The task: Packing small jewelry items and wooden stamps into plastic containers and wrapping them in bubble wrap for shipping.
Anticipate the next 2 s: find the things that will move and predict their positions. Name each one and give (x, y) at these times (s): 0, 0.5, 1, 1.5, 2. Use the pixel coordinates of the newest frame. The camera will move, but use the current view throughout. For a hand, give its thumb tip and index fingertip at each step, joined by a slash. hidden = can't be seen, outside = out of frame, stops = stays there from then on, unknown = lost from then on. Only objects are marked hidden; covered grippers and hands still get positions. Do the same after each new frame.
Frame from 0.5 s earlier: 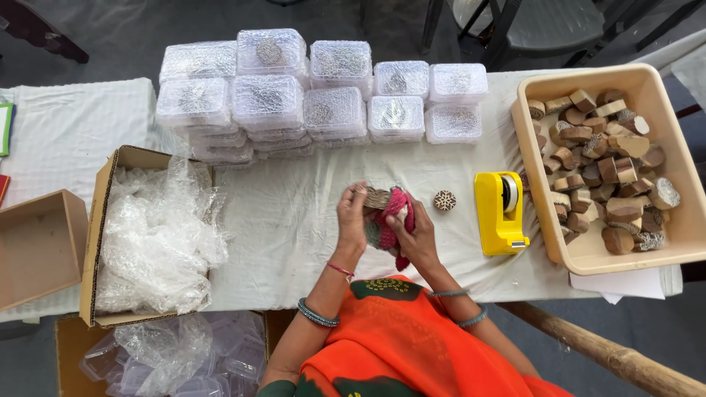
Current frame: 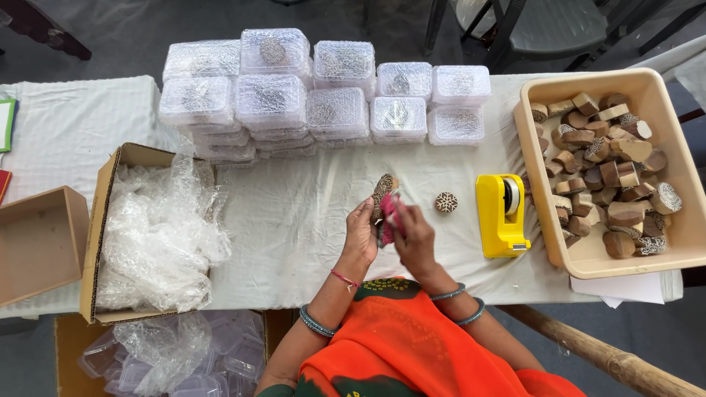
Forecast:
carved oblong wooden stamp: (383, 194) (373, 193) (380, 206) (386, 211) (377, 206)
pink and grey cloth: (390, 218) (379, 231) (404, 213) (418, 222) (414, 224)
left hand: (370, 198)/(380, 194) (365, 198)/(371, 195) (381, 219)/(363, 184) (388, 222)/(375, 188) (381, 212)/(367, 184)
right hand: (394, 217)/(399, 194) (387, 230)/(387, 212) (409, 207)/(406, 187) (423, 212)/(416, 193) (417, 213)/(415, 196)

